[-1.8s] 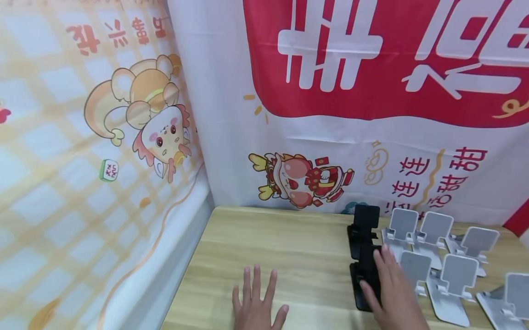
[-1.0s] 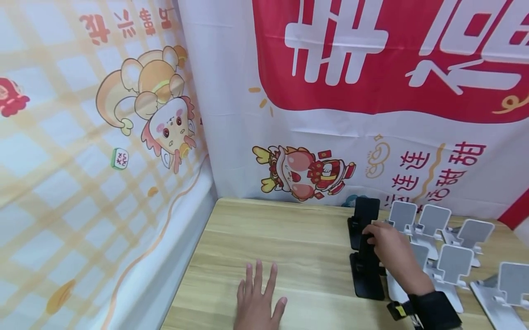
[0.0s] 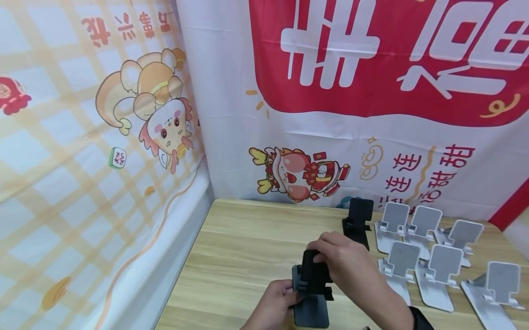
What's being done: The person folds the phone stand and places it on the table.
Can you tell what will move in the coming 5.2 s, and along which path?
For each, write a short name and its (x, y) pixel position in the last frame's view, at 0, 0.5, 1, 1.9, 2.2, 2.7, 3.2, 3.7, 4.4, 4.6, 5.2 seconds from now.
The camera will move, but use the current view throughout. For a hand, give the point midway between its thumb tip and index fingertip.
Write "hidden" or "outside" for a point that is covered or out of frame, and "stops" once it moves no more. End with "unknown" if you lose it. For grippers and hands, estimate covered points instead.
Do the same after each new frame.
black phone stand: (312, 287) (306, 281) (307, 281) (312, 282) (302, 276) (293, 269) (299, 275) (298, 278) (302, 279) (303, 276) (303, 268)
left hand: (303, 289) (298, 283) (297, 281) (303, 278) (295, 268) (285, 260) (288, 264) (286, 270) (290, 266) (290, 262) (298, 270)
right hand: (308, 253) (301, 255) (303, 256) (312, 248) (302, 275) (290, 289) (306, 262) (304, 268) (309, 270) (310, 269) (304, 271)

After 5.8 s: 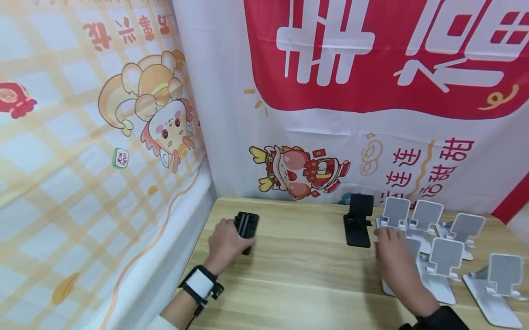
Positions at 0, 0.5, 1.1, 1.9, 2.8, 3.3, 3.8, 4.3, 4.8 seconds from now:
black phone stand: (246, 229) (229, 217) (230, 219) stops
white phone stand: (403, 263) (396, 265) (397, 265) (350, 271) (323, 280) (325, 282) (321, 282) (310, 281) (304, 259)
left hand: (241, 233) (228, 226) (228, 228) (297, 260) (311, 282) (316, 286) (312, 281) (304, 271) (296, 250)
right hand: (370, 239) (396, 242) (396, 242) (361, 245) (317, 255) (319, 256) (321, 251) (309, 271) (297, 284)

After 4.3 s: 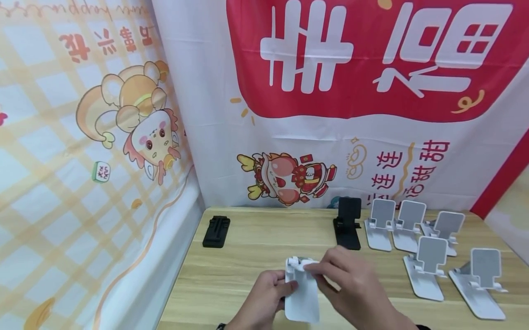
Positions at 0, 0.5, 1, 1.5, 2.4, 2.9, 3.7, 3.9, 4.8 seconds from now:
white phone stand: (301, 287) (294, 266) (299, 272) (302, 273) (307, 266) (303, 263) (244, 227) stops
left hand: (296, 277) (287, 257) (290, 261) (284, 261) (304, 268) (296, 271) (243, 237) (244, 238) (243, 229)
right hand: (300, 277) (288, 291) (303, 267) (306, 267) (309, 271) (311, 270) (411, 250) (418, 246) (416, 242)

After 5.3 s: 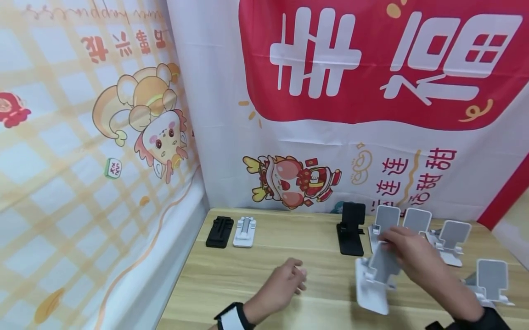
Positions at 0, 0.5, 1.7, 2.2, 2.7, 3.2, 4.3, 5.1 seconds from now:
white phone stand: (376, 277) (334, 288) (329, 283) (321, 277) (308, 261) (304, 259) (313, 269) (313, 268)
left hand: (300, 264) (320, 289) (317, 281) (311, 272) (299, 256) (295, 255) (300, 256) (310, 266)
right hand: (375, 244) (331, 252) (322, 255) (318, 251) (306, 280) (306, 274) (319, 257) (318, 264)

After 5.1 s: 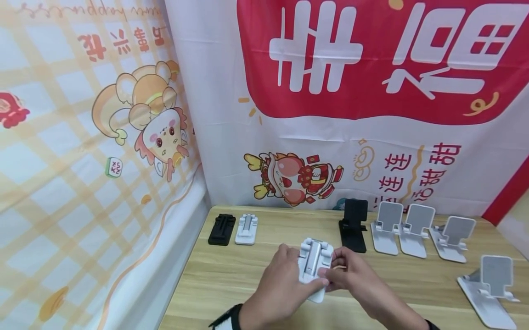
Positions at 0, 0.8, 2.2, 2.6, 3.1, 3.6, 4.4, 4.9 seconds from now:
white phone stand: (314, 266) (285, 237) (272, 224) stops
white phone stand: (490, 289) (490, 289) (487, 291) (445, 274) (352, 269) (340, 267) (334, 266) (325, 263)
left hand: (311, 263) (281, 244) (269, 227) (277, 226) (326, 268) (325, 273) (324, 271) (315, 265)
right hand: (319, 261) (383, 241) (483, 260) (442, 245) (358, 234) (337, 231) (333, 234) (328, 230)

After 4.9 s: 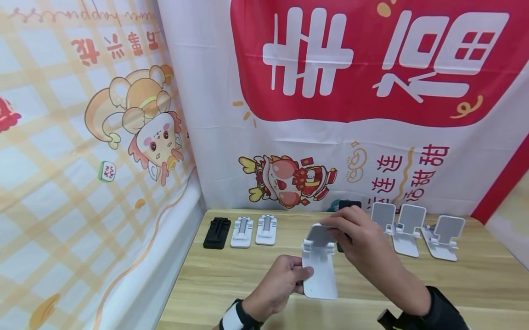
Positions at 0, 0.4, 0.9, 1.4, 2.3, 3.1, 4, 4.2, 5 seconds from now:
white phone stand: (319, 262) (316, 262) (309, 255) (302, 248) (303, 248) (304, 253) (306, 256) (305, 255) (300, 238)
left hand: (310, 266) (308, 261) (300, 252) (292, 247) (289, 245) (288, 247) (294, 251) (293, 246) (297, 243)
right hand: (322, 230) (321, 240) (311, 254) (301, 267) (311, 236) (309, 246) (311, 251) (312, 251) (314, 241)

